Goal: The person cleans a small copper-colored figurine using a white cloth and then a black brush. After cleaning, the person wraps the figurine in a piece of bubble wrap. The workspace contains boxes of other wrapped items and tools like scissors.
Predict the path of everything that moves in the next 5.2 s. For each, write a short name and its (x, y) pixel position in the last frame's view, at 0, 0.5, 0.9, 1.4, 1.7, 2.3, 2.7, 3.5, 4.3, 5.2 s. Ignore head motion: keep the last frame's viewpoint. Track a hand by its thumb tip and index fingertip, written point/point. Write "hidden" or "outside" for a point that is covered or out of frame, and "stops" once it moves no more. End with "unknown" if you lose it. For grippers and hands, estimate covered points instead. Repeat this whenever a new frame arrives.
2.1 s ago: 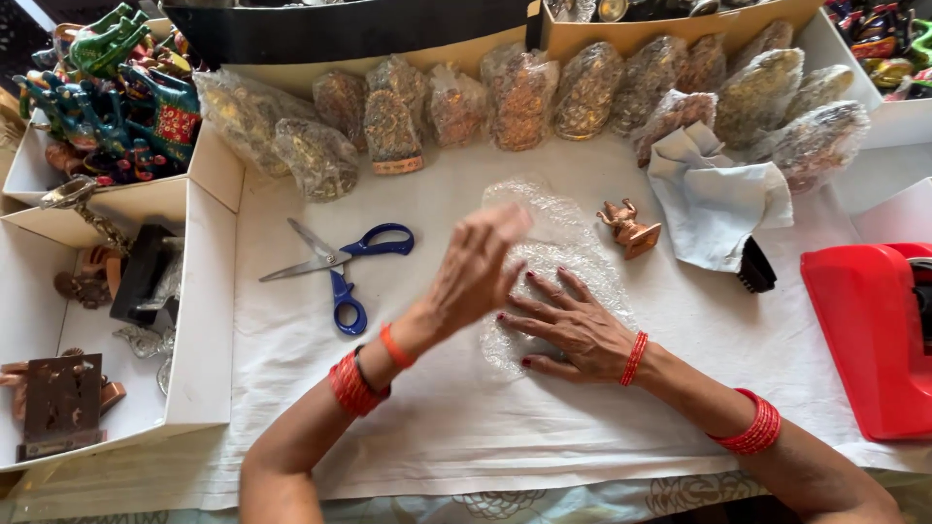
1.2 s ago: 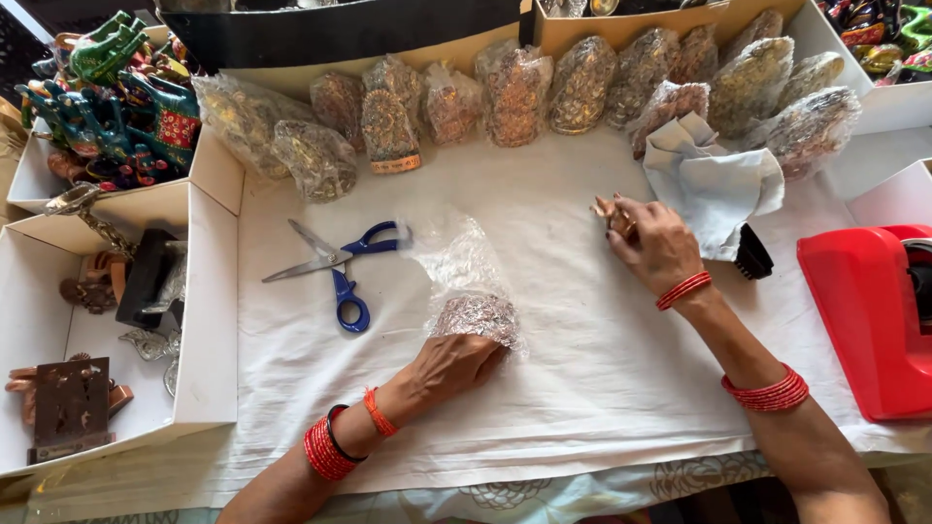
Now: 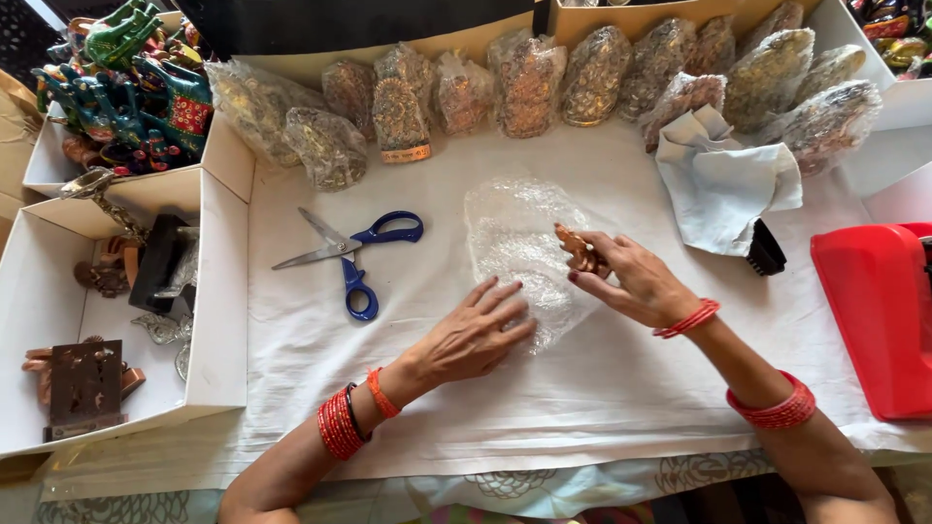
small copper figurine: (580, 250) (556, 259) (553, 264) (572, 274) (572, 274) (581, 270) (585, 264) hidden (560, 256) hidden
piece of clear bubble wrap: (530, 259) (562, 249) (571, 268) (571, 268) (571, 268) (596, 285) (578, 187) (559, 224) (554, 265) (563, 276)
left hand: (508, 346)/(525, 322) (555, 364)/(579, 337) (527, 365)/(527, 344) (527, 402)/(535, 348) (550, 381)/(546, 365) (596, 274)/(575, 254) (585, 268)/(576, 228) (568, 249)/(560, 232) (499, 221)/(513, 222) (584, 273)/(575, 222)
right hand: (578, 279)/(579, 244) (543, 265)/(564, 224) (561, 303)/(570, 241) (614, 322)/(608, 273) (590, 210)/(607, 187) (585, 220)/(579, 180) (609, 185)/(603, 175) (603, 228)/(596, 215) (569, 272)/(557, 238) (577, 262)/(561, 227)

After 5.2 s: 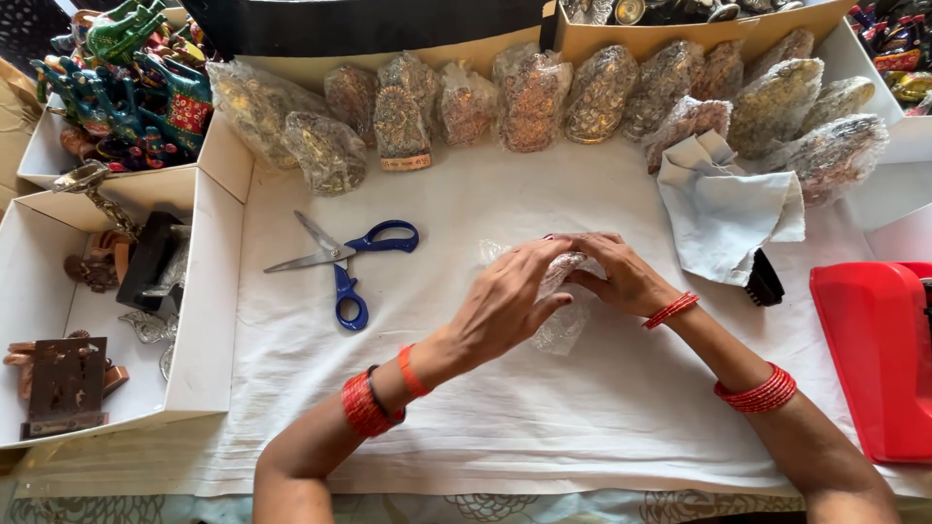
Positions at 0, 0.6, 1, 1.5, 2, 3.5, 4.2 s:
small copper figurine: hidden hidden hidden (515, 245) (533, 256) (527, 239) (533, 235)
piece of clear bubble wrap: (550, 295) (556, 289) (558, 289) (499, 229) (529, 248) (541, 217) (542, 221)
left hand: (570, 294)/(562, 243) (561, 285)/(552, 245) (567, 293)/(557, 252) (504, 245)/(527, 223) (533, 251)/(552, 246) (546, 273)/(547, 239) (549, 279)/(552, 249)
right hand: (568, 280)/(553, 244) (577, 282)/(559, 244) (577, 279)/(571, 249) (629, 237)/(601, 217) (564, 276)/(579, 247) (575, 251)/(575, 237) (558, 272)/(568, 242)

